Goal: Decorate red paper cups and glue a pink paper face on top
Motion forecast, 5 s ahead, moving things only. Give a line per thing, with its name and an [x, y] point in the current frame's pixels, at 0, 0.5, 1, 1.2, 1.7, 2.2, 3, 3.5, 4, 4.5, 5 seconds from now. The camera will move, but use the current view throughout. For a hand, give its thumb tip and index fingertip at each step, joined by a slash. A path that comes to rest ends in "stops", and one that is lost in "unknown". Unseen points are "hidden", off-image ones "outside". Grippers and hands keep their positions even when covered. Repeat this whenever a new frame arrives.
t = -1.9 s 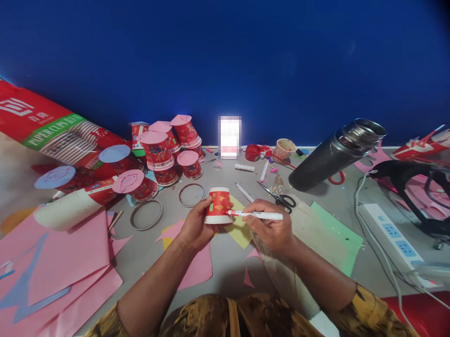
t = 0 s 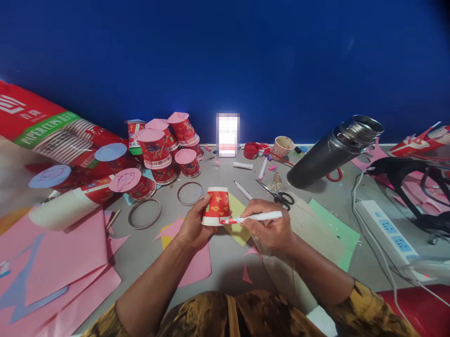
white marker with red tip: [252, 218] [252, 217] [253, 220] [250, 227] [251, 225] [258, 223] [245, 236] [248, 238] [249, 235] [250, 239] [254, 236]
right hand: [242, 219]/[241, 221] [242, 216]/[240, 218] [242, 220]/[238, 223] [239, 226]/[236, 230] [240, 223]/[238, 228] [245, 220]/[244, 223] [233, 234]/[230, 234] [235, 235]/[231, 234] [236, 232]/[234, 232] [237, 233]/[234, 233] [242, 232]/[238, 233]

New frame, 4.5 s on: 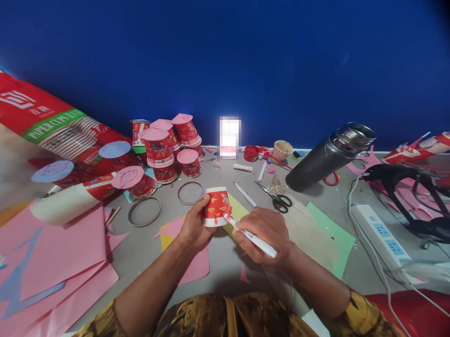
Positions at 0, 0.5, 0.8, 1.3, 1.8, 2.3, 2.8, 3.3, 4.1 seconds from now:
white marker with red tip: [250, 236] [254, 234] [253, 234] [257, 232] [257, 231] [260, 228] [260, 229] [261, 228] [257, 228]
right hand: [236, 231]/[234, 230] [242, 230]/[238, 230] [240, 230]/[238, 230] [244, 227]/[241, 230] [246, 226]/[244, 234] [247, 222]/[245, 230] stops

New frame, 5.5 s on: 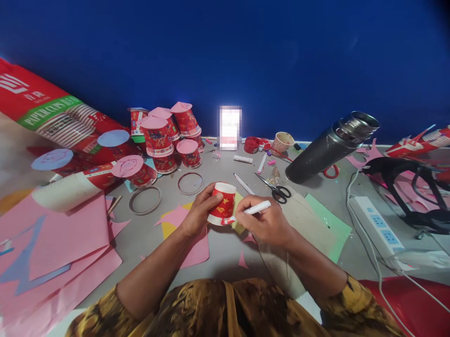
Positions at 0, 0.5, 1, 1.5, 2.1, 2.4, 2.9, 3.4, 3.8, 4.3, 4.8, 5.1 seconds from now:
red patterned paper cup: [222, 204] [217, 198] [217, 196] [217, 199] stops
white marker with red tip: [247, 213] [260, 202] [255, 212] [257, 210] [256, 210] [254, 212] [254, 210] [255, 210] [256, 211] [255, 211] [252, 212] [251, 215]
left hand: [224, 194]/[227, 187] [212, 185]/[220, 187] [212, 183]/[221, 187] [214, 185]/[220, 188] [215, 185]/[221, 188] [215, 185]/[221, 189] [215, 185]/[224, 189] [215, 186]/[223, 190] [216, 186]/[224, 189] [218, 188]/[224, 188] [220, 189]/[223, 190] [221, 190]/[222, 192]
right hand: [236, 215]/[238, 222] [248, 200]/[248, 205] [244, 209]/[244, 213] [245, 209]/[245, 215] [244, 208]/[245, 214] [243, 211]/[244, 217] [244, 207]/[245, 213] [245, 207]/[244, 212] [245, 207]/[244, 212] [243, 207]/[242, 212] [240, 210]/[241, 216] [239, 212]/[240, 219]

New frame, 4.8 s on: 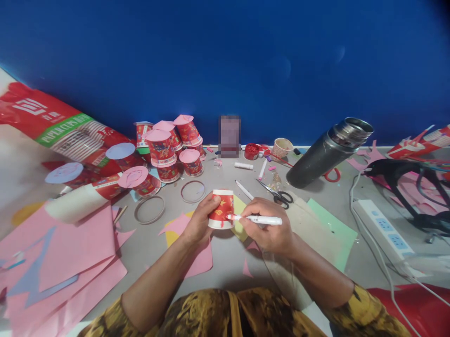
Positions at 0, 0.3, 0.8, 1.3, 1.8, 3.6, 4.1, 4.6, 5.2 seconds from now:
red patterned paper cup: [221, 209] [221, 208] [221, 209] [220, 207] [218, 210] hidden hidden [215, 216] [217, 211]
white marker with red tip: [255, 219] [253, 221] [255, 217] [253, 222] [252, 219] [227, 202] [227, 202] [240, 205] [254, 192]
right hand: [242, 217]/[243, 223] [241, 220]/[242, 226] [245, 218]/[245, 223] [241, 221]/[239, 225] [244, 218]/[243, 225] [234, 125]/[241, 132] [243, 141]/[248, 149] [236, 211]/[228, 200] [254, 191]/[248, 190]

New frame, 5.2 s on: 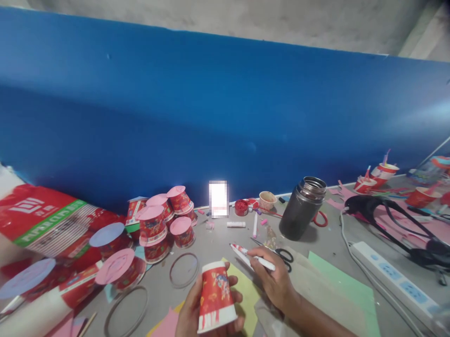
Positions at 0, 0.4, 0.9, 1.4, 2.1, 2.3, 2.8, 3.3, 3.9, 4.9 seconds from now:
red patterned paper cup: [216, 295] [212, 287] [211, 283] [214, 286] [215, 288] [216, 288] stops
white marker with red tip: [253, 256] [254, 257] [263, 284] [259, 294] [260, 294] [258, 295] [258, 296] [259, 290] stops
left hand: [210, 274]/[224, 262] [205, 269]/[219, 261] [204, 263]/[216, 261] [206, 263]/[219, 268] [212, 264]/[218, 271] [215, 265]/[218, 274] [215, 267]/[218, 278] [218, 269]/[219, 274] [212, 264]/[220, 271] [213, 265]/[221, 271]
right hand: [253, 258]/[247, 257] [252, 260]/[247, 259] [254, 281]/[254, 284] [248, 293]/[249, 299] [249, 295]/[248, 301] [247, 295]/[247, 302] [247, 296]/[247, 306] [248, 292]/[248, 303] [251, 290]/[252, 301] [251, 290]/[253, 299]

